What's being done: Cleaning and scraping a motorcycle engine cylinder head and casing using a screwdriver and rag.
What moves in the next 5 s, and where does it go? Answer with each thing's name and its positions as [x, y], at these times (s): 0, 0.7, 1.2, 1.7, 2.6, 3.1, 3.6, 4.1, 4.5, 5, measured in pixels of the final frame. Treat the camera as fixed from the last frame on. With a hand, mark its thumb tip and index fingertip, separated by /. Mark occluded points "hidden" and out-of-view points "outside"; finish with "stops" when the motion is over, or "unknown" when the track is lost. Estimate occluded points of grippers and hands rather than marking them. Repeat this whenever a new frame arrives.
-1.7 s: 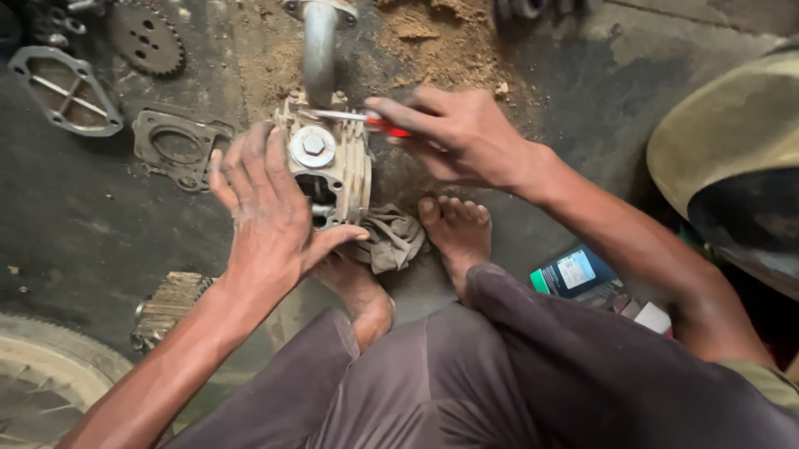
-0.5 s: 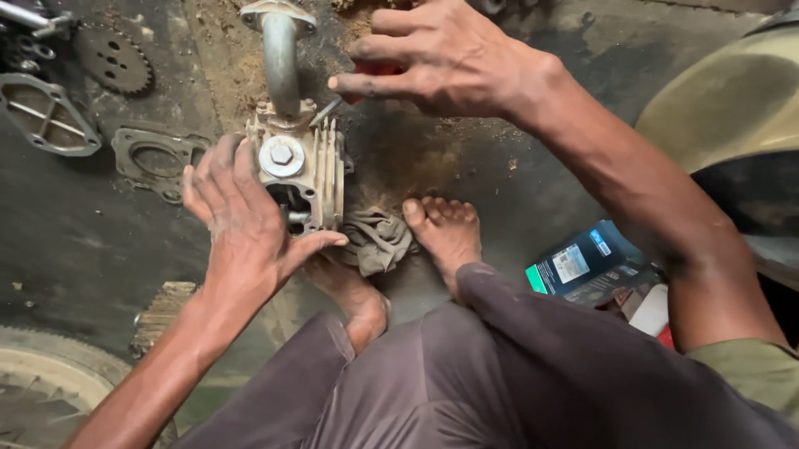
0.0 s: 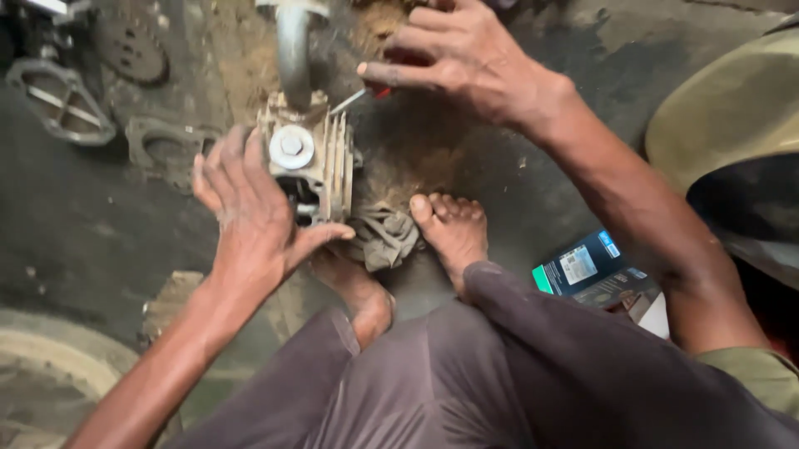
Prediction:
red-handled screwdriver: [381, 85] [376, 88] [380, 90] [376, 101] [384, 96] [391, 99] [382, 80] [350, 84] [377, 103] [391, 92]
right hand: [412, 78]/[369, 70] [410, 84]/[368, 75] [411, 81]/[370, 78] [405, 91]/[366, 82] [398, 95]/[362, 87] [418, 101]/[380, 83] [406, 88]/[361, 71] [387, 93]/[342, 82] [395, 110]/[366, 91] [417, 98]/[378, 86]

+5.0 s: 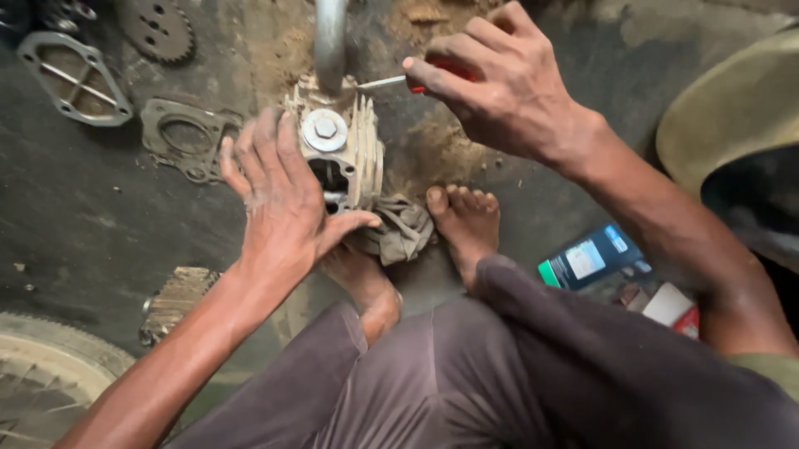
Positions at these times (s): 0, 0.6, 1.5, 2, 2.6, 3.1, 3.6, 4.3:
red-handled screwdriver: [422, 77] [411, 64] [442, 61] [427, 82] [426, 85] [431, 92] [416, 99] [535, 130]
grey rag: [401, 228] [401, 228] [401, 228] [401, 228] [401, 228] [401, 228] [401, 228] [397, 211]
left hand: [379, 219]/[287, 117] [382, 216]/[290, 117] [389, 222]/[297, 118] [392, 221]/[300, 120] [392, 221]/[293, 119] [390, 220]/[293, 117] [395, 220]/[297, 118] [393, 220]/[266, 134]
right hand: [445, 85]/[412, 70] [444, 72]/[395, 60] [455, 80]/[424, 60] [430, 93]/[398, 72] [432, 93]/[412, 61] [428, 98]/[408, 65] [435, 111]/[412, 73] [434, 268]/[401, 245]

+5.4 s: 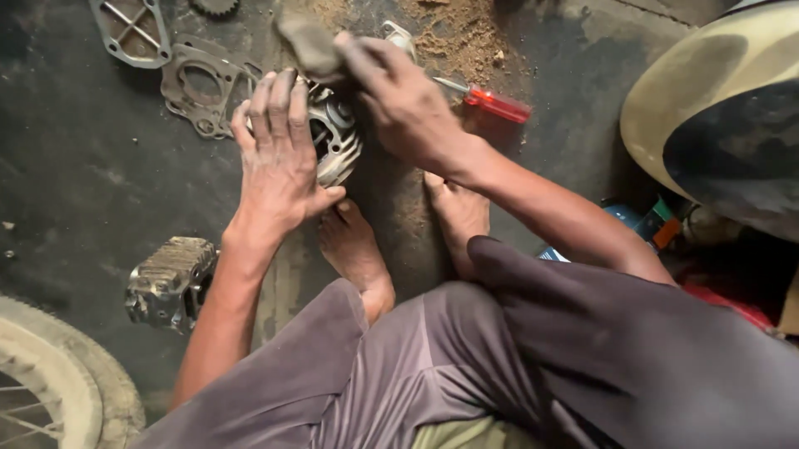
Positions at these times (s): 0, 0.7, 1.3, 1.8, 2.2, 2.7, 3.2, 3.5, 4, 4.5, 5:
grey rag: [315, 47] [348, 65] [414, 96] [396, 82] [410, 78] [399, 56] [408, 65] [402, 61] [411, 60] [433, 57] [455, 53]
right hand: [363, 97]/[350, 42] [373, 109]/[361, 70] [410, 98]/[394, 81] [384, 132]/[358, 103] [402, 127]/[383, 109] [386, 138]/[358, 86] [389, 139]/[369, 109] [381, 128]/[363, 114] [410, 106]/[402, 91] [390, 118]/[389, 99] [411, 105]/[413, 96]

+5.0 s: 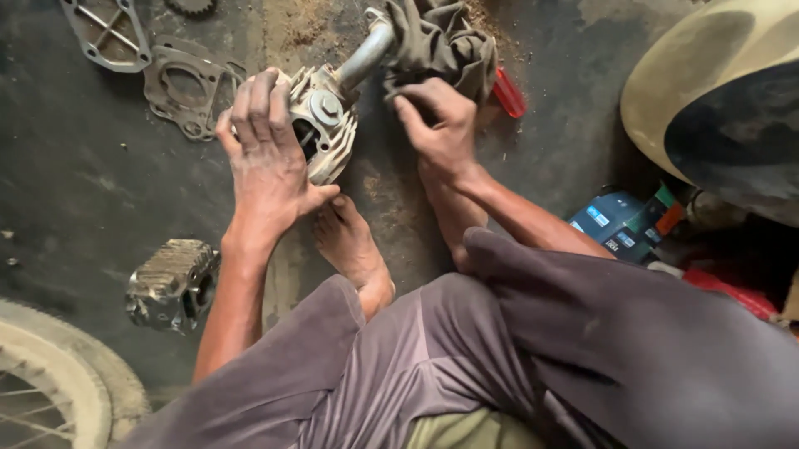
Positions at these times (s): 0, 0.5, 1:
grey rag: [439, 47] [416, 47] [433, 64]
right hand: [397, 101]/[398, 92] [365, 102]/[366, 90] [405, 137]/[378, 117]

